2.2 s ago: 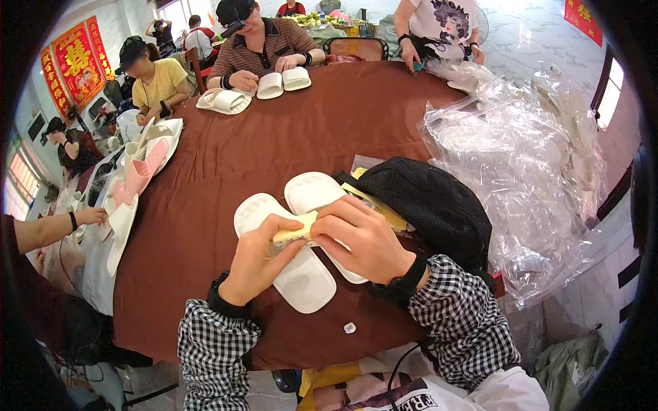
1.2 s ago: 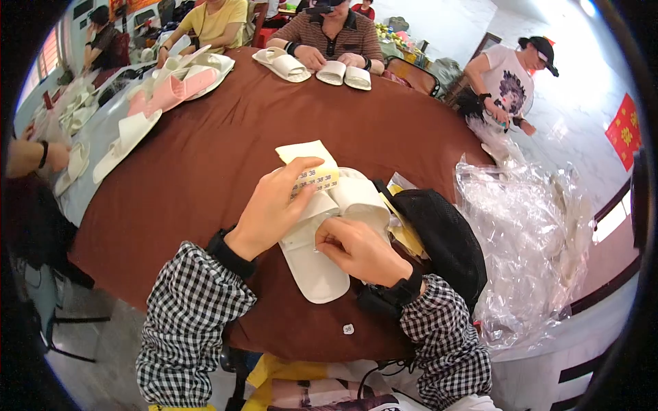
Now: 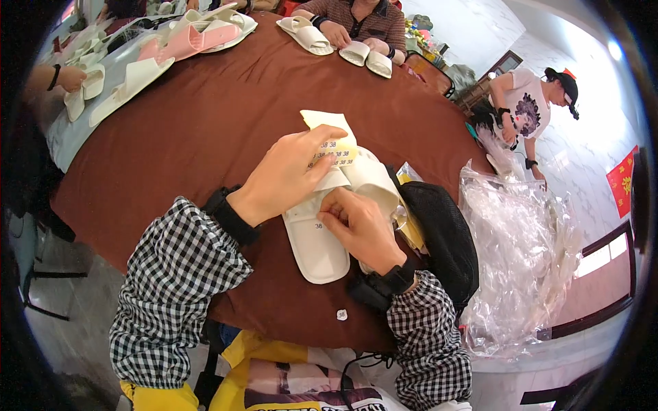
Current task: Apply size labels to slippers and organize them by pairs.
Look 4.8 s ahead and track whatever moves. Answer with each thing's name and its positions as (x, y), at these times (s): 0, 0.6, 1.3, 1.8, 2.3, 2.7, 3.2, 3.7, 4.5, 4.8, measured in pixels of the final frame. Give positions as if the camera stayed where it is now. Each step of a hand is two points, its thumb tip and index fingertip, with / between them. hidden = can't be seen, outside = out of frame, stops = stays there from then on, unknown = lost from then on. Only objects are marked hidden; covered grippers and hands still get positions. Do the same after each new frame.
yellow size label sheet: (331, 139) (324, 138) (324, 138) (322, 137) (322, 139) (326, 140) (294, 119) (312, 120) (270, 128) (238, 107)
white slipper: (314, 221) (314, 221) (314, 221) (314, 221) (314, 221) (314, 215) (298, 196) (265, 134) (226, 109) (201, 91)
white slipper: (373, 195) (373, 195) (373, 195) (373, 195) (373, 195) (373, 195) (365, 210) (321, 192) (288, 120) (256, 103)
left hand: (331, 158)/(341, 134) (325, 157)/(335, 134) (323, 156)/(332, 134) (320, 156)/(330, 135) (317, 164)/(330, 138) (317, 186)/(335, 139) (290, 162)/(306, 112) (301, 174)/(315, 116) (258, 179)/(283, 139) (224, 147)/(246, 109)
right hand: (325, 218)/(330, 212) (346, 247)/(321, 229) (338, 250)/(318, 228) (338, 251)/(311, 225) (337, 250)/(319, 232) (389, 208)/(392, 206) (375, 210)/(385, 206) (321, 225)/(331, 189) (312, 179)/(309, 141) (339, 86)/(338, 61)

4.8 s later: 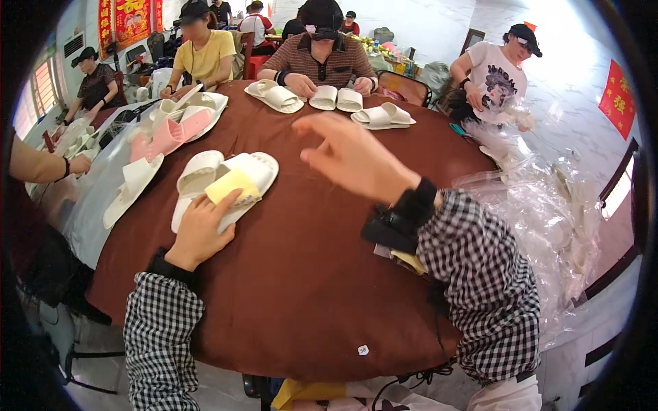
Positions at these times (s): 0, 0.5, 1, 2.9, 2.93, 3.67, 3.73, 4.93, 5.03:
yellow size label sheet: (232, 189) (179, 179) (168, 174) (201, 191) (200, 192) (243, 194) (243, 194) (206, 168) (226, 172)
white slipper: (195, 185) (153, 173) (145, 173) stops
white slipper: (247, 183) (193, 168) (182, 164) stops
white slipper: (372, 119) (372, 119) (377, 121) (233, 233) (232, 233) (276, 243) (277, 242) (360, 247) (347, 262)
white slipper: (396, 115) (396, 115) (402, 114) (333, 204) (335, 203) (351, 227) (351, 225) (297, 269) (283, 267)
size 42 sticker: hidden hidden hidden (328, 201) (331, 196) (335, 224) (279, 283) stops
left hand: (230, 227)/(239, 190) (174, 200)/(169, 170) (165, 199)/(155, 172) (215, 203)/(196, 177) (215, 203)/(195, 178) (261, 214)/(247, 188) (261, 214)/(247, 188) (211, 179)/(204, 155) (230, 189)/(223, 161)
right hand: (307, 154)/(300, 129) (388, 64)/(388, 58) (390, 123)/(391, 113) (357, 238)/(359, 201) (356, 237)/(359, 204) (334, 250)/(343, 244) (335, 259)/(341, 251) (336, 253)/(311, 237) (342, 247)/(318, 237)

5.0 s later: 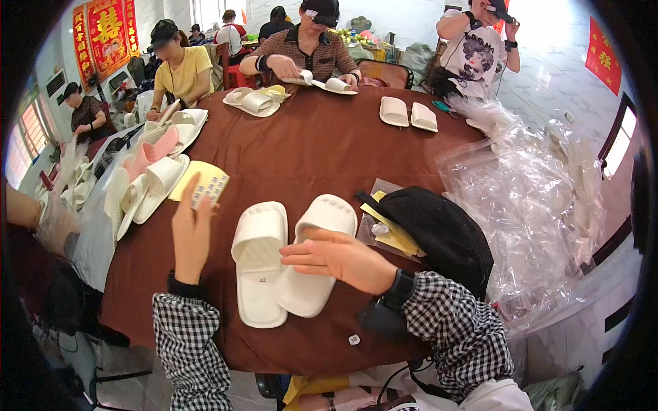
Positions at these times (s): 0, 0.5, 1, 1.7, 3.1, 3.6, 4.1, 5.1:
yellow size label sheet: (202, 184) (238, 195) (260, 187) (264, 188) stops
white slipper: (318, 252) (315, 250) (339, 243) (349, 237) stops
white slipper: (260, 264) (259, 264) (291, 253) (301, 248) stops
size 42 sticker: (262, 279) (262, 279) (262, 279) (302, 261) (302, 257) (351, 239) (348, 247) (346, 247)
left hand: (207, 199)/(198, 175) (260, 235)/(247, 193) (292, 220)/(268, 184) (293, 218)/(272, 184) stops
right hand: (313, 238)/(291, 232) (343, 235)/(337, 202) (359, 223)/(334, 207) (318, 265)/(304, 254) (305, 257)/(308, 253) (354, 236)/(357, 235) (350, 242)/(353, 239) (348, 242)/(352, 238)

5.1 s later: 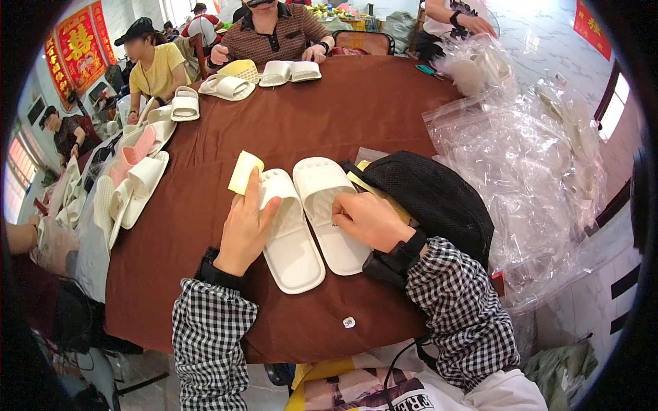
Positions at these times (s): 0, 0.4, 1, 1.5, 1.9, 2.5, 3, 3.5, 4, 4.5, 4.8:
yellow size label sheet: (245, 173) (245, 173) (245, 174) (245, 174) (244, 174) (242, 175) (239, 179) (239, 175) (200, 169) (296, 207) (229, 186)
white slipper: (330, 216) (330, 216) (330, 216) (330, 216) (330, 216) (330, 216) (330, 216) (338, 214) (284, 228) (279, 212) (278, 231)
white slipper: (287, 231) (289, 231) (289, 232) (292, 232) (292, 231) (292, 232) (290, 230) (297, 230) (242, 225) (216, 226) (216, 226)
size 42 sticker: (334, 224) (335, 224) (333, 226) (330, 224) (330, 225) (333, 224) (335, 223) (274, 243) stops
left hand: (278, 201)/(253, 169) (277, 201)/(252, 170) (276, 202)/(253, 170) (273, 203)/(251, 170) (272, 202)/(250, 169) (273, 207)/(249, 170) (275, 220)/(244, 172) (276, 214)/(244, 170) (230, 198)/(206, 161) (319, 261)/(309, 206) (263, 223)/(235, 178)
right hand: (337, 218)/(341, 214) (338, 219)/(341, 212) (337, 223)/(343, 216) (332, 218)/(340, 212) (333, 222)/(340, 215) (349, 205)/(353, 201) (357, 229)/(338, 224) (354, 207)/(352, 199) (309, 240)/(298, 219) (317, 230)/(307, 215) (313, 212)/(307, 189)

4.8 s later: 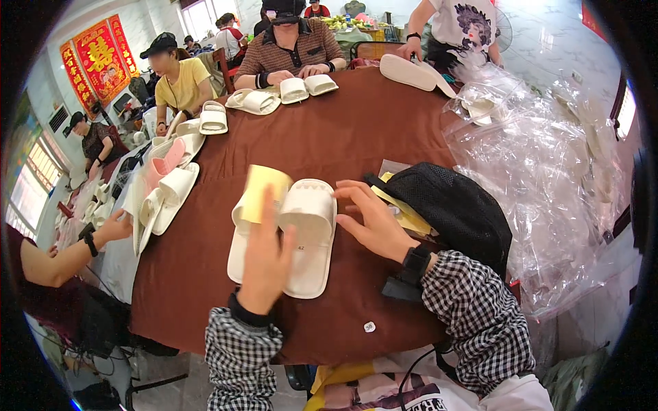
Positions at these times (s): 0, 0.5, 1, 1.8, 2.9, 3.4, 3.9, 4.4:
yellow size label sheet: (263, 195) (211, 172) (258, 171) (239, 190) (244, 184) (317, 205) (225, 205) (194, 208)
white slipper: (308, 237) (312, 244) (329, 243) (337, 209) (331, 239) (330, 237) (216, 200) (179, 174)
white slipper: (244, 236) (244, 236) (258, 229) (291, 242) (349, 240) (305, 237) (201, 202) (172, 196)
size 42 sticker: (300, 248) (300, 248) (324, 249) (314, 220) hidden hidden hidden hidden
left hand: (295, 230)/(268, 188) (239, 200)/(206, 163) (273, 200)/(260, 165) (269, 221)/(242, 184) (276, 223)/(253, 183) (320, 256)/(324, 206) (230, 237)/(229, 208) (197, 227)/(199, 211)
right hand: (342, 221)/(336, 199) (329, 237)/(323, 200) (357, 229)/(348, 186) (352, 215)/(366, 177) (322, 231)/(316, 210) (358, 186)/(354, 175) (318, 225)/(313, 221) (314, 133)/(313, 124)

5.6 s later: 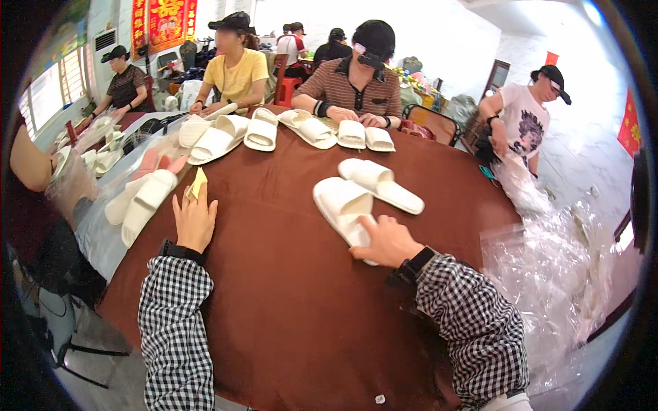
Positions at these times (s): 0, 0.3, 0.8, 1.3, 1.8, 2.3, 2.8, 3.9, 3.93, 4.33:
yellow size label sheet: (198, 183) (266, 203) (296, 225) (307, 232) (299, 224) (333, 231) stops
white slipper: (347, 214) (309, 261) (297, 307) (300, 313) (302, 301) (321, 301) (315, 302) (319, 300) stops
white slipper: (380, 185) (335, 205) (333, 236) (350, 264) (351, 274) (371, 283) (369, 289) stops
size 40 sticker: hidden (362, 289) (362, 289) (362, 289) (362, 289) (362, 289) (375, 299) (378, 396) stops
left hand: (213, 204)/(202, 184) (293, 236)/(274, 202) (307, 283)/(304, 228) (309, 286)/(319, 235) (316, 271)/(308, 226) (343, 267)/(338, 234) (343, 266)/(337, 237) (347, 260)/(338, 236) stops
right hand: (354, 252)/(364, 221) (324, 311)/(327, 269) (362, 252)/(360, 233) (356, 263)/(360, 237) (357, 259)/(361, 237) (396, 296)/(394, 274) (388, 306)/(385, 300) (391, 390)/(389, 387) (392, 393)/(390, 389) (396, 396)/(389, 391)

